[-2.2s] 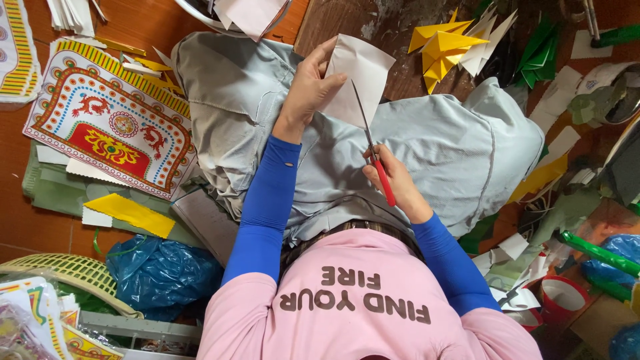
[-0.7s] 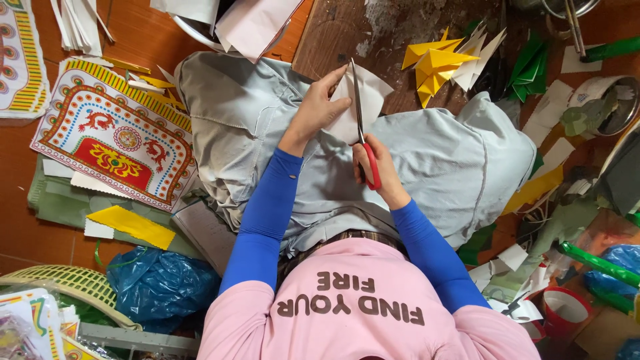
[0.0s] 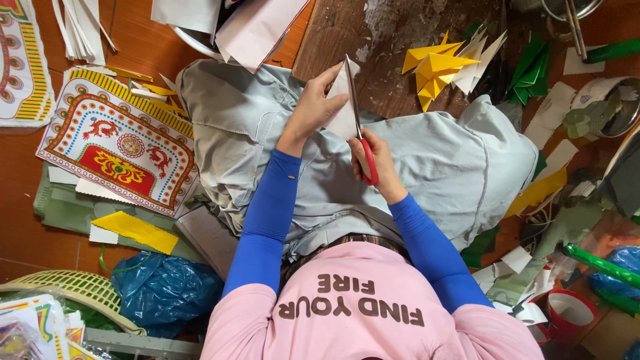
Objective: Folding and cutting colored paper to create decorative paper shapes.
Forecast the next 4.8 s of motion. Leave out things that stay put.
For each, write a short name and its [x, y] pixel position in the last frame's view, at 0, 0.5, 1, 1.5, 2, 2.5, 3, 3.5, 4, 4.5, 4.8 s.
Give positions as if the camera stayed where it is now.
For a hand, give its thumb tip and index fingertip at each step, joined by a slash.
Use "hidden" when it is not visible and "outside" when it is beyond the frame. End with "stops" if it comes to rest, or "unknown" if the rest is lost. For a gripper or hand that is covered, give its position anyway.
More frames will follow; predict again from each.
red-handled scissors: [360, 135] [384, 85] [402, 73] stops
folded white paper piece: [341, 105] [334, 95] [351, 115] [373, 137] [381, 185] [373, 150] [375, 145] [378, 137] [359, 153] [377, 146] [379, 135]
left hand: [347, 98]/[346, 63] [337, 78]/[325, 40] [355, 113]/[360, 61] [366, 136]/[375, 127] [383, 203]/[401, 173] [378, 151]/[371, 160] [383, 153]/[373, 162] [372, 149]/[365, 161] [369, 132]/[366, 130] [363, 153]/[359, 153] [351, 161]/[346, 160]
right hand: [351, 140]/[353, 149] [368, 93]/[370, 95] [369, 100]/[369, 82] [409, 126]/[411, 122] [407, 166]/[405, 169] [390, 146]/[380, 132] [385, 133]/[378, 133] [418, 108]/[401, 113] [372, 124]/[376, 129] [397, 106]/[398, 112] [412, 97]/[411, 104]

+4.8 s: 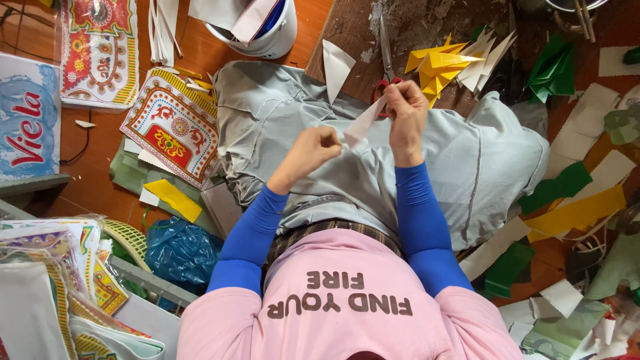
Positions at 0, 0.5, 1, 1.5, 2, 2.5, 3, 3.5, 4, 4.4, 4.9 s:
folded white paper piece: [364, 123] [344, 124] [312, 95] [314, 97] [324, 101] [330, 106] [332, 102] [334, 97] [326, 98] [335, 103] [326, 97]
left hand: [336, 144]/[334, 145] [349, 118]/[348, 124] [306, 85]/[312, 84] [317, 94]/[319, 89] [325, 100]/[327, 96] [328, 108]/[333, 103] [322, 110]/[318, 91] [332, 113]/[321, 108] [301, 108]/[300, 105] [314, 103]/[324, 105] [326, 108]/[325, 110]
right hand: [391, 86]/[391, 93] [388, 81]/[369, 91] [330, 125]/[330, 122] [333, 127]/[340, 124] outside/[406, 354] [342, 127]/[350, 117] [333, 123]/[343, 114] [335, 115]/[344, 116] [358, 100]/[353, 103] [358, 102]/[354, 106] [335, 120]/[342, 118]

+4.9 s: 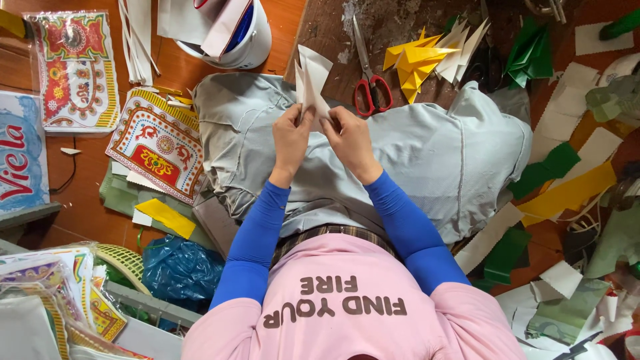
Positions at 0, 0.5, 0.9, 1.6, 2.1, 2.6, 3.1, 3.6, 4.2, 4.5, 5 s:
folded white paper piece: [310, 98] [338, 122] [340, 135] [364, 124] [507, 31] [501, 15] [491, 61] [498, 59] stops
folded white paper piece: [317, 66] [317, 66] [317, 66] [317, 66] [327, 59] [325, 71] [327, 73] [359, 66] [353, 115] [356, 137] [355, 144]
left hand: [313, 108]/[311, 111] [332, 124]/[327, 103] [334, 120]/[334, 115] [348, 112]/[349, 115] [329, 73]/[302, 54] [325, 86]/[302, 63] [323, 92]/[305, 65] [337, 90]/[336, 83] [339, 102]/[338, 97] [348, 111]/[348, 109] [346, 115]/[349, 106]
right hand: [322, 119]/[329, 117] [335, 111]/[333, 104] [339, 108]/[338, 108] [384, 92]/[380, 99] [502, 59]/[503, 51] [535, 30]/[541, 24] [540, 33]/[535, 29] [397, 76]/[389, 59] [353, 109]/[348, 109] [359, 107]/[358, 100] [369, 107]/[358, 96]

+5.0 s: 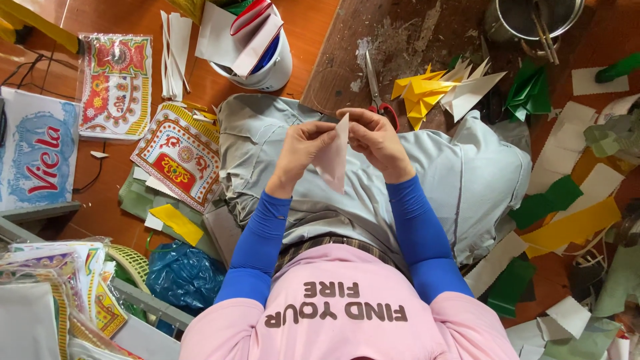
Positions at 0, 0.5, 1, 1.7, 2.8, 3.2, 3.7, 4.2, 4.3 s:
folded white paper piece: [334, 154] [330, 152] [325, 134] [324, 164] [337, 138] [338, 131] [330, 156] [350, 147] [351, 147]
left hand: [332, 133]/[336, 127] [332, 134]/[334, 125] [321, 135]/[324, 128] [309, 182]/[320, 165] [340, 142]/[341, 155] [335, 139]/[337, 157] [337, 132]/[336, 133] [340, 155]/[338, 157] [340, 156]/[338, 158]
right hand: [350, 126]/[342, 116] [340, 132]/[337, 127] [359, 123]/[360, 121] [363, 153]/[356, 153] [346, 125]/[343, 128] [368, 100]/[354, 103] [344, 129]/[347, 133] [367, 112]/[368, 118] [368, 112]/[370, 119]

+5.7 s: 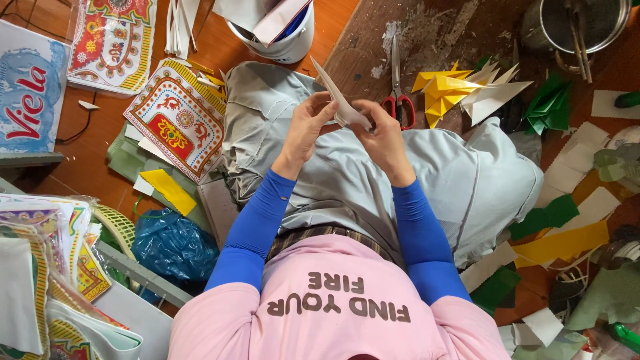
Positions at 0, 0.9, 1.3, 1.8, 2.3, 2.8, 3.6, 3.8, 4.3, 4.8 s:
folded white paper piece: [341, 103] [337, 100] [343, 102] [351, 104] [339, 105] [340, 110] [361, 146] [362, 143] [359, 144] [352, 151]
left hand: [335, 103]/[338, 96] [336, 107]/[339, 101] [339, 109]/[339, 107] [333, 107]/[338, 108] [330, 105]/[343, 113] [338, 111]/[336, 120] [353, 138]/[356, 137] [354, 136]/[356, 136] [350, 141]/[351, 138] [355, 131]/[357, 134]
right hand: [352, 125]/[356, 106] [350, 124]/[352, 116] [360, 116]/[363, 112] [373, 114]/[372, 112] [354, 123]/[355, 120] [352, 124]/[357, 121] [367, 107]/[356, 108] [375, 108]/[357, 105] [371, 111]/[360, 108] [365, 114]/[357, 116]

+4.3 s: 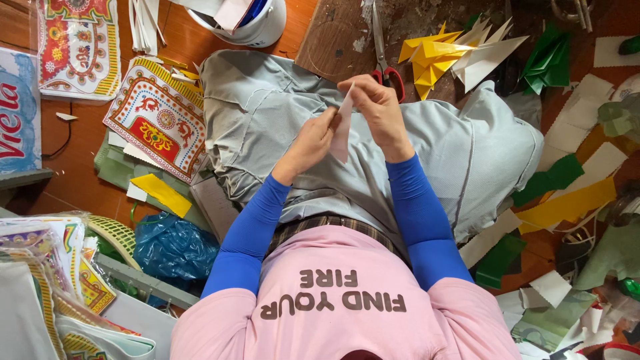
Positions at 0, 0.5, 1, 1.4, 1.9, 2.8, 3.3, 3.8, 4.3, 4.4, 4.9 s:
folded white paper piece: [342, 128] [336, 136] [344, 131] [354, 125] [366, 120] [507, 50] [519, 71] [499, 70] [530, 50] stops
white plastic bucket: [242, 16] [242, 16] [242, 16] [242, 16] [242, 16] [242, 16] [242, 16] [242, 16] [242, 16] [242, 16] outside
bundle of folded colored paper sheets: [219, 8] [219, 8] [219, 8] [219, 8] [219, 8] [219, 8] [219, 8] [219, 8] outside outside outside
left hand: [335, 123]/[337, 120] [340, 111]/[342, 114] [342, 122]/[342, 124] [346, 126]/[338, 132] [346, 129]/[337, 133] [354, 102]/[361, 101] [353, 104]/[359, 104] [288, 79]/[290, 76] [233, 27]/[235, 3] [233, 19]/outside [265, 50]/outside
right hand: [353, 89]/[341, 87] [348, 92]/[339, 96] [353, 88]/[353, 94] [368, 83]/[365, 89] [375, 84]/[372, 88] [507, 62]/[505, 66] [545, 73]/[546, 81] [526, 54]/[522, 55] [482, 55]/[483, 50] [428, 58]/[429, 47] [297, 63]/[279, 47]

